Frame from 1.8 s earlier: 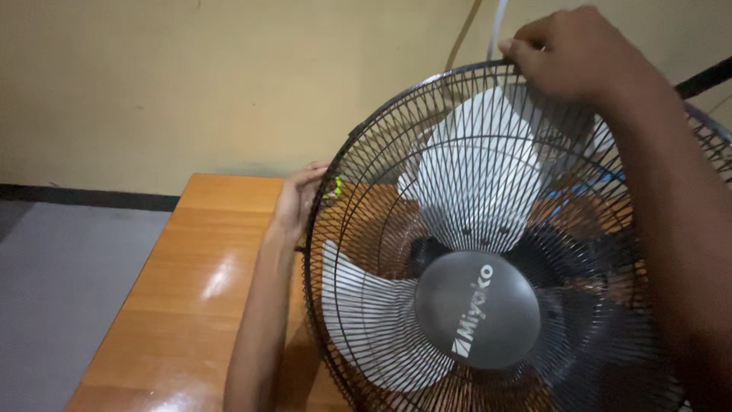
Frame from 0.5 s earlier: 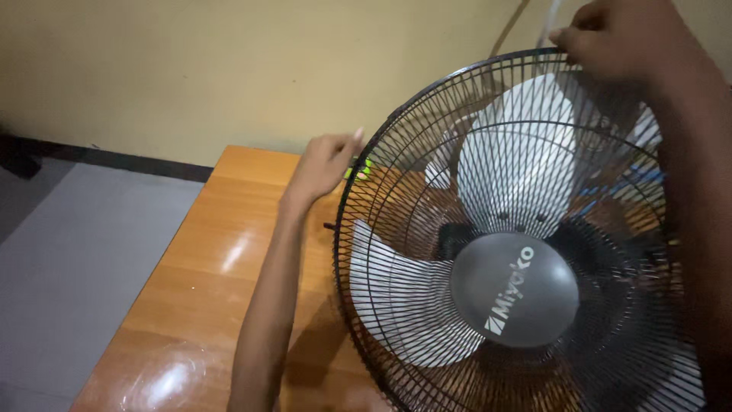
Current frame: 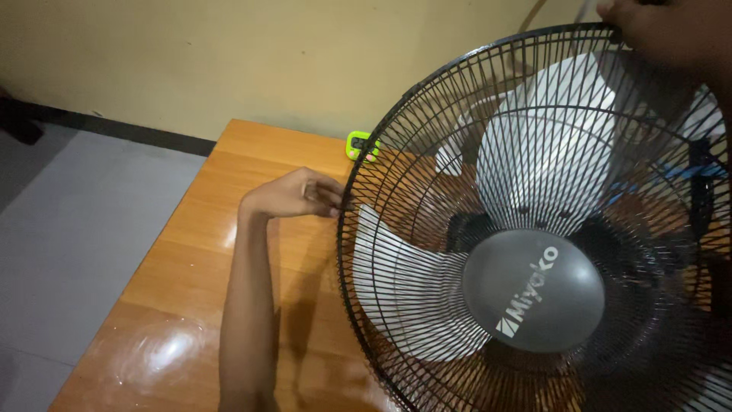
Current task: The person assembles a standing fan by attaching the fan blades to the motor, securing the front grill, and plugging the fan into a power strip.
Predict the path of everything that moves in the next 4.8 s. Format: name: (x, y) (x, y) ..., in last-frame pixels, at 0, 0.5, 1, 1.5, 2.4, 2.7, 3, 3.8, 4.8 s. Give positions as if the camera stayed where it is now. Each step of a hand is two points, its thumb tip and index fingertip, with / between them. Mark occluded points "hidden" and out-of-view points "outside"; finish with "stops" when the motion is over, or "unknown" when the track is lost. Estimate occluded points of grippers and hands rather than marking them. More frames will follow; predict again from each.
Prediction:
black wire front fan grill with Miyako badge: (540, 275) (541, 276) (528, 279) (534, 289) (534, 303) (528, 294) (536, 287) (550, 286) (551, 286)
left hand: (332, 214)/(348, 198) (336, 213)/(344, 200) (328, 172)/(333, 164) (572, 35)/(551, 44) (568, 42)/(544, 58) (567, 44)/(546, 52) (566, 42)/(543, 54) outside/(717, 93) outside/(723, 92)
right hand: (611, 5)/(614, 29) (613, 8)/(616, 23) (606, 21)/(608, 19) (602, 31)/(590, 48) (605, 8)/(608, 17) (593, 37)/(615, 36) outside outside outside

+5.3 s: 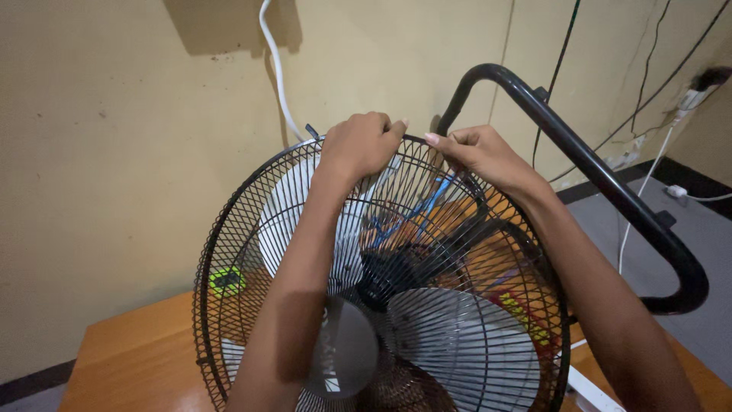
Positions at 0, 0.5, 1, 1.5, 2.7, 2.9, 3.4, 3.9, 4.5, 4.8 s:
black wire front fan grill with Miyako badge: (366, 320) (363, 321) (359, 313) (352, 307) (359, 320) (356, 321) (352, 322) (355, 323) (366, 319) (364, 320)
left hand: (404, 122)/(386, 140) (403, 121)/(386, 140) (401, 121)/(389, 137) (397, 107)/(380, 127) (451, 130)/(412, 150) (452, 128)/(417, 146) (440, 130)/(418, 140) (435, 133)/(424, 129) stops
right hand: (429, 139)/(454, 168) (430, 139)/(456, 168) (444, 140)/(494, 149) (515, 186)/(508, 186) (511, 202)/(507, 204) (511, 204)/(504, 202) (516, 195)/(502, 192) (480, 176)/(472, 144) (484, 177)/(472, 146) (483, 178)/(463, 156)

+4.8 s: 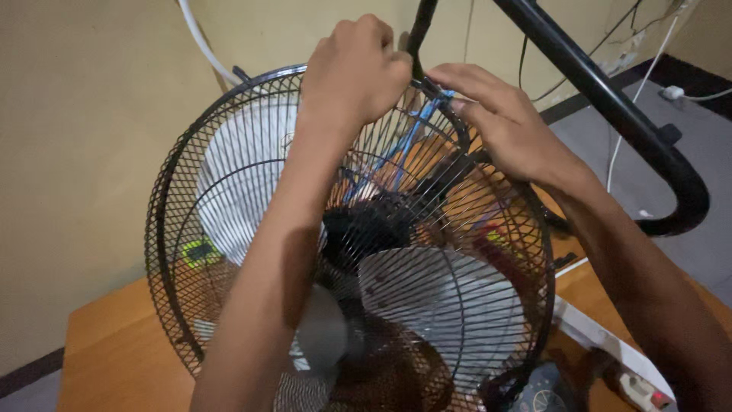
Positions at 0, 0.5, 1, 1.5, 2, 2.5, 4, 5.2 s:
black wire front fan grill with Miyako badge: (334, 286) (327, 291) (324, 284) (322, 281) (313, 288) (324, 288) (335, 286) (336, 272)
left hand: (395, 56)/(382, 53) (390, 58)/(376, 52) (354, 2)/(338, 32) (309, 29)/(308, 58) (309, 37)/(301, 59) (300, 41)/(298, 63) (170, 112)/(185, 128) (130, 284)/(155, 284)
right hand: (454, 104)/(429, 79) (430, 98)/(418, 86) (372, 21)/(371, 49) (327, 30)/(322, 56) (324, 38)/(336, 68) (327, 54)/(325, 67) (219, 80)/(238, 81) (223, 84)/(242, 77)

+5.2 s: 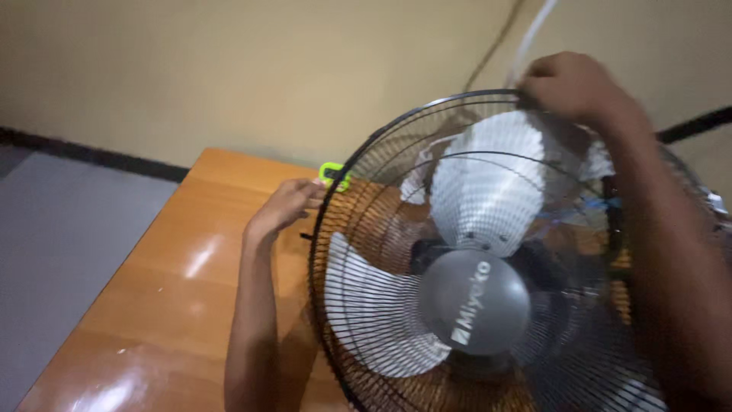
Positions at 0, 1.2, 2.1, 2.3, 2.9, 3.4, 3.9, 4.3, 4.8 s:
black wire front fan grill with Miyako badge: (486, 288) (483, 296) (486, 303) (487, 305) (485, 310) (477, 308) (471, 304) (497, 300) (505, 293)
left hand: (322, 179)/(327, 190) (332, 157)/(335, 157) (389, 101)/(365, 137) (383, 110)/(366, 138) (438, 80)/(424, 81) (516, 90)/(496, 97) (516, 89)/(498, 93) (538, 87)/(516, 89) (702, 133)/(658, 133)
right hand: (523, 87)/(530, 90) (549, 78)/(560, 73) (542, 81)/(547, 75) (544, 80)/(542, 77) (537, 83)/(546, 82) (532, 92)/(552, 94) (557, 63)/(566, 67) (715, 178)/(726, 167) (698, 150)/(686, 161)

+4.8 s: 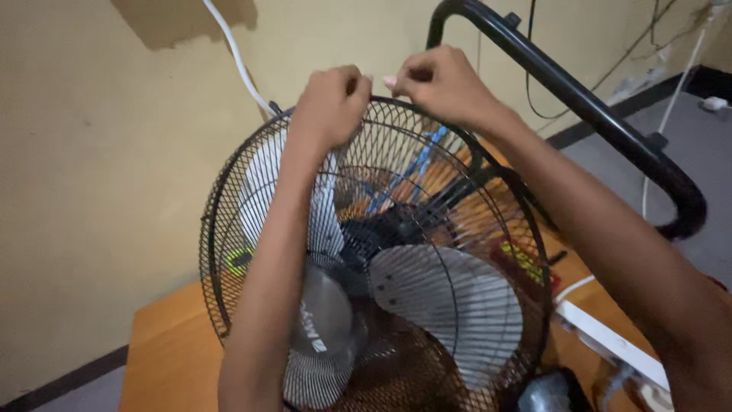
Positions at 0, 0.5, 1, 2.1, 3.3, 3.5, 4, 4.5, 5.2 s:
left hand: (371, 76)/(358, 91) (372, 84)/(358, 97) (369, 83)/(358, 95) (370, 79)/(354, 96) (399, 83)/(371, 118) (393, 86)/(370, 117) (392, 93)/(372, 113) (405, 90)/(381, 112) (224, 119)/(223, 135)
right hand: (387, 86)/(397, 93) (383, 104)/(399, 105) (382, 102)/(418, 109) (423, 43)/(435, 90) (492, 177)/(484, 181) (535, 211)/(524, 224) (529, 267)/(541, 256) (537, 242)/(546, 242) (351, 87)/(346, 68)

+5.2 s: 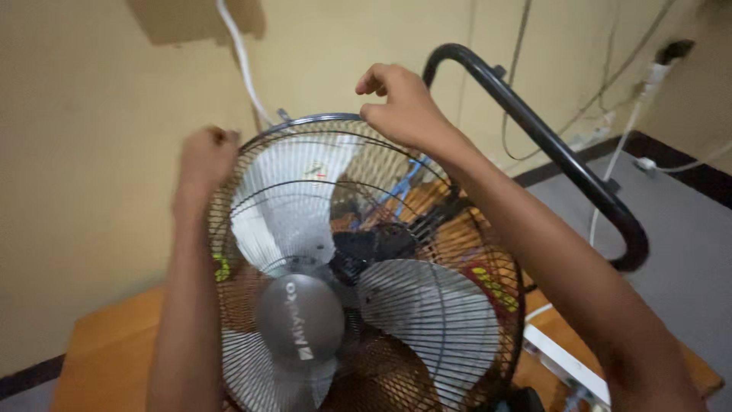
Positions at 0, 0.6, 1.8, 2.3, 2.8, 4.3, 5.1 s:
white power strip: (567, 365) (567, 365) (567, 365) (567, 365) (567, 365) (567, 365) (577, 354)
left hand: (235, 123)/(229, 139) (239, 123)/(234, 153) (154, 302)/(169, 303) (163, 307)/(174, 294) (155, 304)/(158, 294) (274, 112)/(269, 125) (581, 370)/(558, 311)
right hand: (366, 107)/(363, 90) (342, 114)/(342, 109) (343, 112)/(348, 117) (346, 111)/(341, 103) (337, 106)/(339, 102) (297, 124)/(306, 113) (563, 355)/(542, 331)

